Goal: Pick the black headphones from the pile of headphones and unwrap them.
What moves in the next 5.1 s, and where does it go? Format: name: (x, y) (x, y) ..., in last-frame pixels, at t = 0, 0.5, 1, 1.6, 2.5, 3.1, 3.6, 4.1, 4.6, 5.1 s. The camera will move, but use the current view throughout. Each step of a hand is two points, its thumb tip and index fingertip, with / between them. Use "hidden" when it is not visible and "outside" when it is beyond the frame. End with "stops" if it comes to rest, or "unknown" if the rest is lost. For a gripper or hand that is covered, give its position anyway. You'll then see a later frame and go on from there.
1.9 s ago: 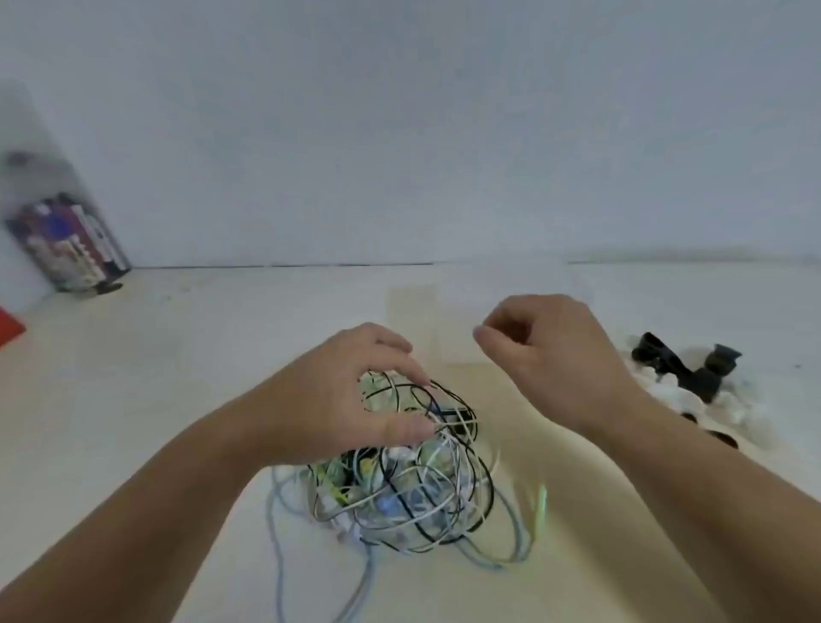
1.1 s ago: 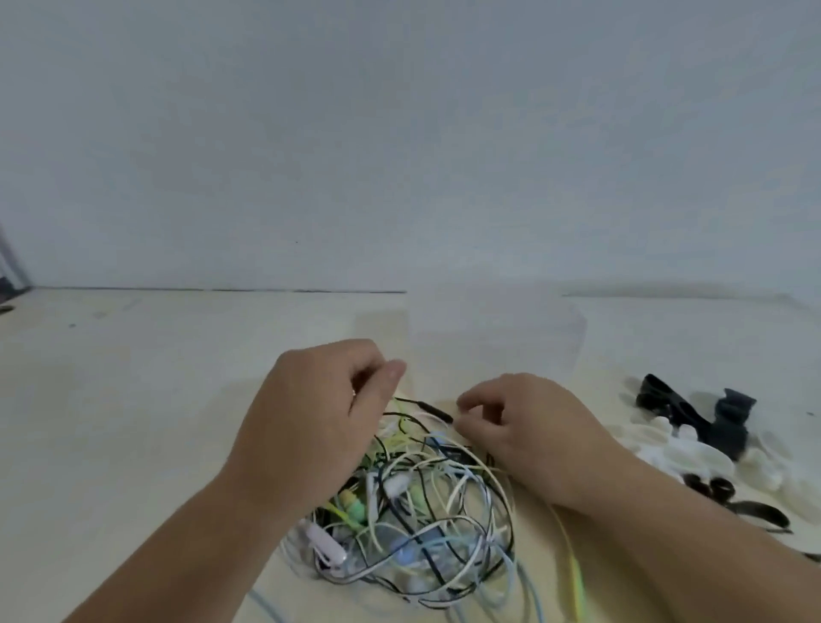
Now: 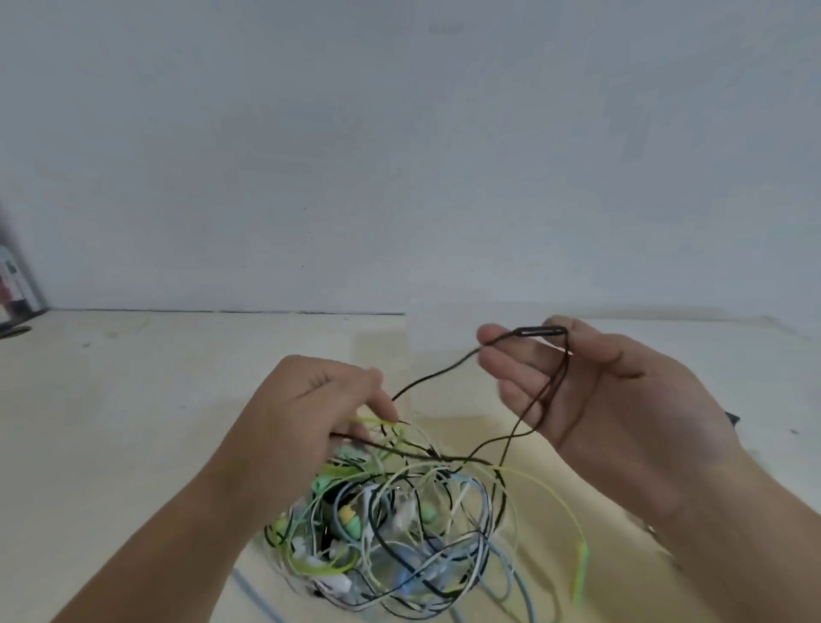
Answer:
black wired headphones: (539, 331) (531, 438) (486, 406) (451, 399) (495, 382) (477, 396) (470, 409) (402, 474) (396, 399) (409, 399)
tangled pile of colored headphones: (391, 524) (407, 532) (383, 506) (401, 536) (369, 481) (377, 507) (368, 518) (354, 492) (359, 486) (366, 480)
left hand: (388, 373)/(400, 415) (421, 391)/(423, 340) (345, 332)/(372, 320) (442, 421)/(434, 398) (387, 359)/(391, 365) (403, 423)/(403, 415) (391, 382)/(403, 401) (333, 347)/(346, 370) (303, 339)/(323, 357) (276, 329)/(298, 345)
right hand: (560, 342)/(554, 333) (575, 381)/(527, 351) (495, 442)/(489, 407) (464, 387)/(465, 422) (545, 351)/(536, 397) (451, 450)/(441, 448) (409, 515)/(429, 498) (526, 368)/(541, 378) (538, 358)/(523, 380) (537, 414)/(574, 409)

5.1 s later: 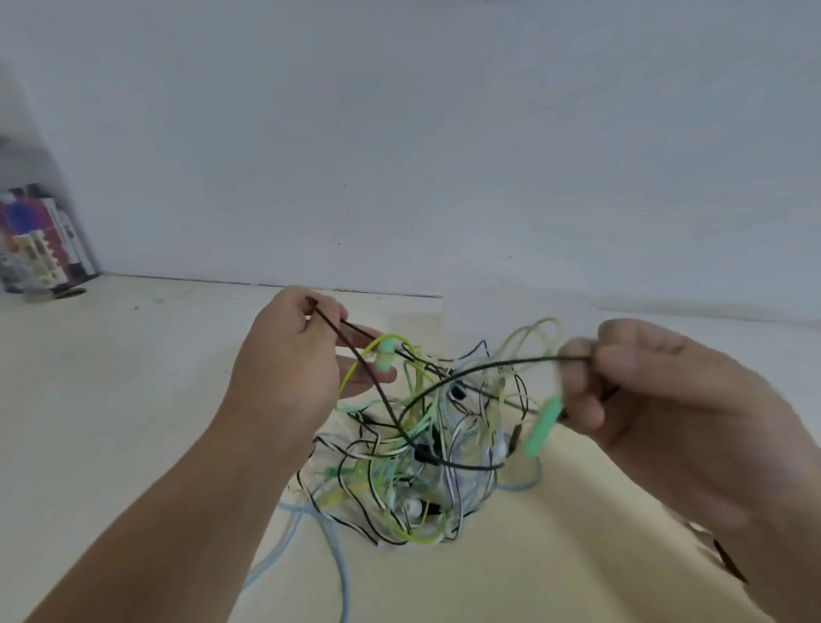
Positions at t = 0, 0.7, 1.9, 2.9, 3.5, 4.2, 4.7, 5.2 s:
black wired headphones: (455, 375) (463, 359) (483, 440) (522, 493) (501, 473) (508, 490) (506, 483) (608, 520)
tangled pile of colored headphones: (410, 450) (418, 444) (392, 444) (442, 467) (392, 448) (362, 428) (408, 456) (420, 471)
left hand: (323, 300)/(344, 317) (294, 298)/(313, 310) (261, 261)/(298, 280) (478, 378)/(497, 337) (312, 275)/(324, 284) (499, 410)/(527, 334) (402, 325)/(390, 343) (497, 414)/(482, 375)
right hand: (596, 396)/(631, 395) (636, 316)/(644, 313) (568, 383)/(560, 418) (527, 354)/(522, 397) (782, 247)/(771, 277) (484, 416)/(491, 427) unknown

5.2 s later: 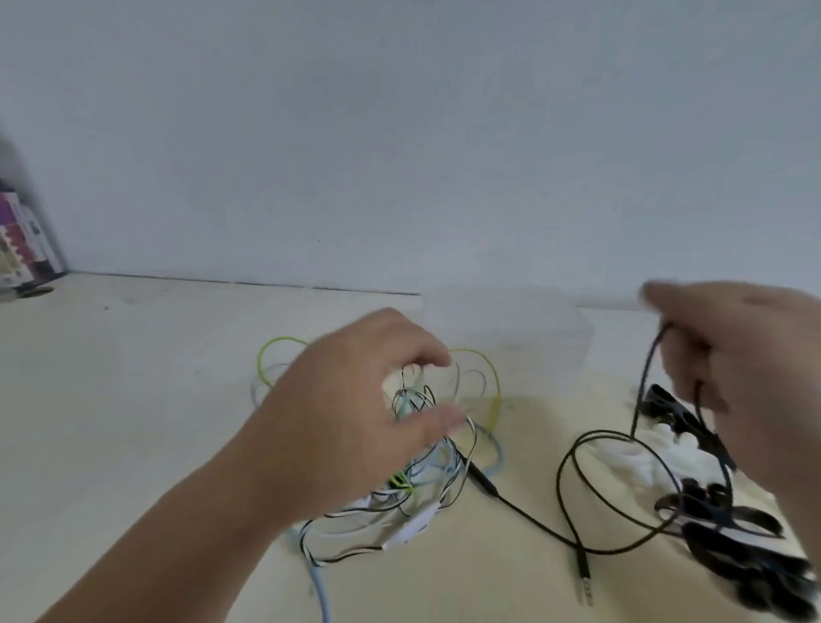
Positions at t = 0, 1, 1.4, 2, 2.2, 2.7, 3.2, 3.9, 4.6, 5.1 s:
black wired headphones: (577, 514) (644, 286) (590, 371) (587, 334) (530, 459) (536, 479) (594, 437) (559, 444) (566, 432) (516, 477)
tangled pile of colored headphones: (391, 469) (325, 439) (360, 423) (323, 452) (322, 452) (340, 454) (340, 445) (358, 457) (360, 468) (333, 453)
left hand: (469, 411)/(456, 372) (260, 389)/(306, 364) (475, 414)/(480, 299) (324, 385)/(351, 339) (361, 354)/(345, 360) (413, 446)/(418, 348) (261, 374)/(308, 368) (459, 388)/(453, 385) (454, 395)/(456, 398) (483, 413)/(478, 414)
right hand: (624, 306)/(682, 372) (628, 290)/(628, 303) (561, 348)/(577, 388) (687, 255)/(596, 298) (501, 445)/(490, 412) (497, 410)/(501, 428) (607, 327)/(602, 343) (603, 355)/(609, 399) (527, 430)/(474, 327) (478, 410)/(486, 437)

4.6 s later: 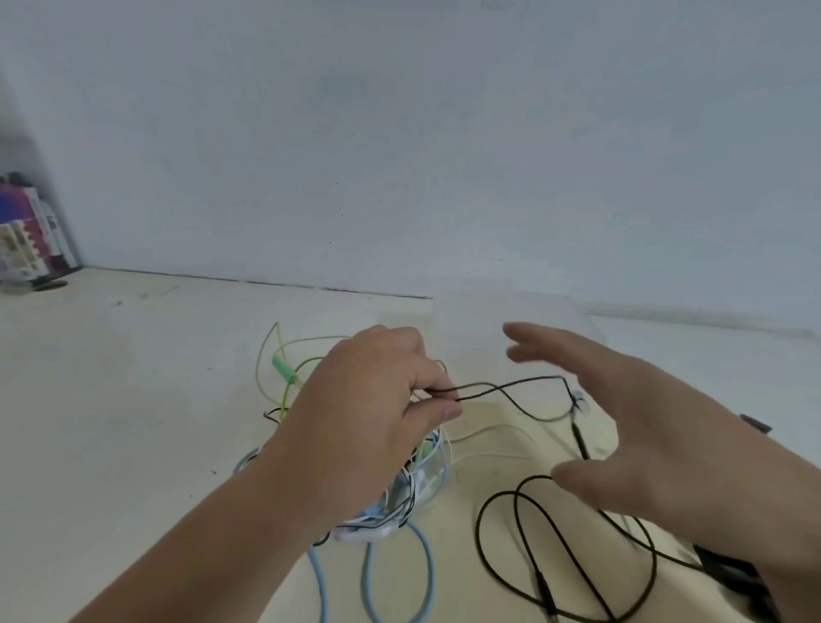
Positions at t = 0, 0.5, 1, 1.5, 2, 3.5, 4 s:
black wired headphones: (579, 439) (528, 483) (568, 456) (557, 462) stops
tangled pile of colored headphones: (372, 469) (347, 453) (398, 467) (402, 481) (405, 478) (399, 477) (400, 472)
left hand: (466, 399)/(468, 402) (495, 417)/(490, 419) (463, 404)/(443, 365) (478, 418)/(472, 398) (452, 374)/(459, 399) (446, 378)/(452, 356) (430, 349)/(428, 334)
right hand: (540, 436)/(488, 332) (492, 414)/(498, 441) (524, 363)/(511, 400) (530, 368)/(560, 400) (561, 363)/(567, 396) (545, 356)/(563, 392) (541, 354)/(561, 397)

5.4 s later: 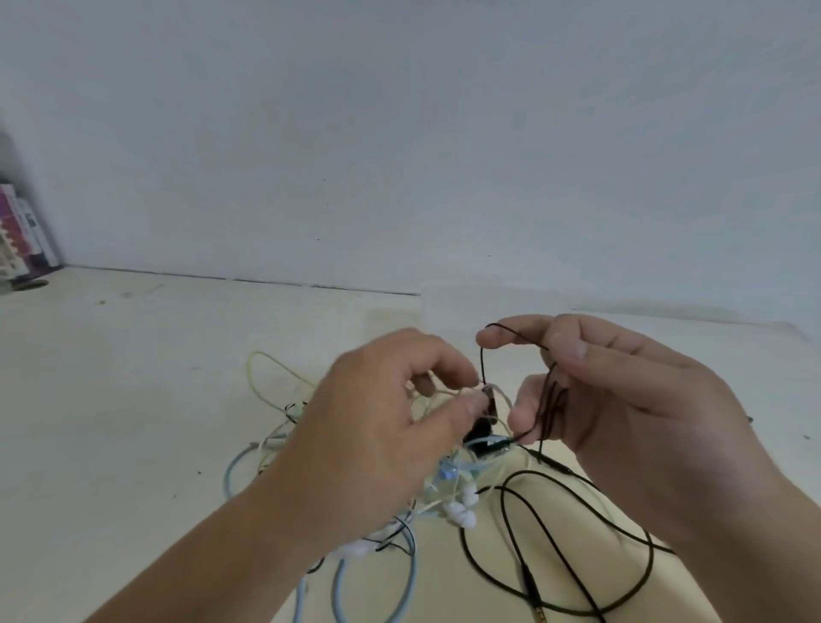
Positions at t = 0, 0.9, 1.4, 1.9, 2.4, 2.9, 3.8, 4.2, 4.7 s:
black wired headphones: (552, 464) (539, 465) (536, 468) (537, 466) (537, 470) (542, 468) (567, 477) (635, 474) (629, 536)
tangled pile of colored headphones: (391, 482) (390, 482) (369, 483) (359, 477) (369, 494) (363, 485) (314, 471) (269, 444) (269, 444)
left hand: (486, 395)/(478, 396) (437, 327)/(457, 378) (417, 334)/(390, 411) (386, 320)/(350, 378) (486, 375)/(412, 395) (412, 351)/(386, 377) (408, 422)/(422, 307) (493, 357)/(485, 386) (434, 342)/(444, 367)
right hand: (530, 364)/(562, 396) (579, 328)/(609, 360) (576, 322)/(589, 347) (583, 311)/(576, 341) (523, 324)/(500, 399) (582, 329)/(586, 398) (533, 380)/(521, 411) (604, 433)/(573, 409) (618, 447)/(632, 444)

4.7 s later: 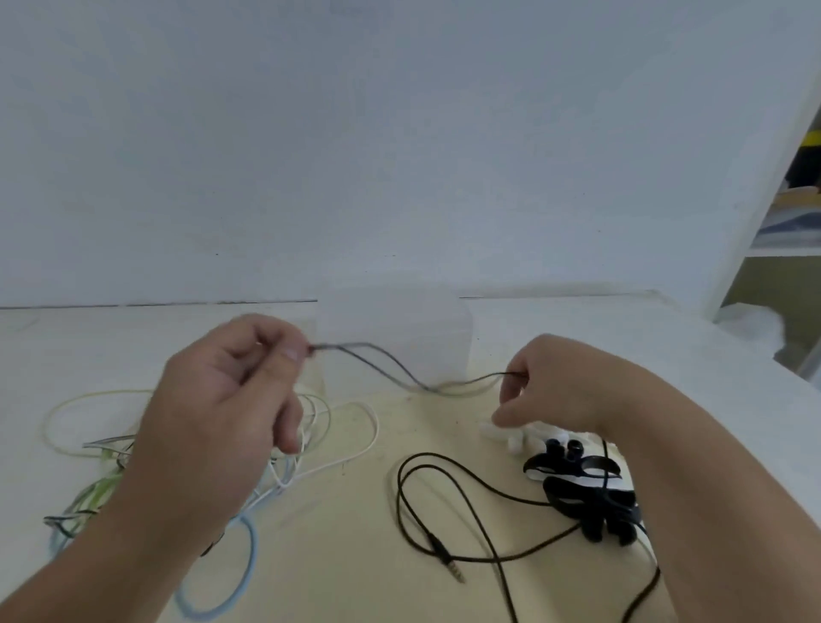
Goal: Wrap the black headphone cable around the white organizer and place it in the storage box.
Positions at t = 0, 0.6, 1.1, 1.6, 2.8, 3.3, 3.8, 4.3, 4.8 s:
black wired headphones: (494, 495) (418, 456) (384, 482) (387, 459) (407, 457) (461, 473) (476, 468) (434, 455) (429, 459)
white cable organizer: (516, 434) (380, 413) (349, 451) (332, 389) (350, 378) (341, 392) (344, 410) (351, 427) (358, 437)
left hand: (302, 345)/(307, 368) (301, 327)/(283, 411) (347, 370)/(379, 451) (337, 382)/(310, 371) (371, 418)/(372, 357) (342, 393)/(332, 380) (336, 403)/(336, 391) (336, 426)/(348, 408) (339, 449)/(358, 419)
right hand: (497, 418)/(509, 413) (363, 411)/(367, 407) (334, 458)/(315, 477) (413, 422)/(415, 415) (376, 378)/(385, 395) (484, 277)/(481, 283) (566, 267)/(561, 266) (413, 319)/(422, 301) (382, 375)/(394, 413)

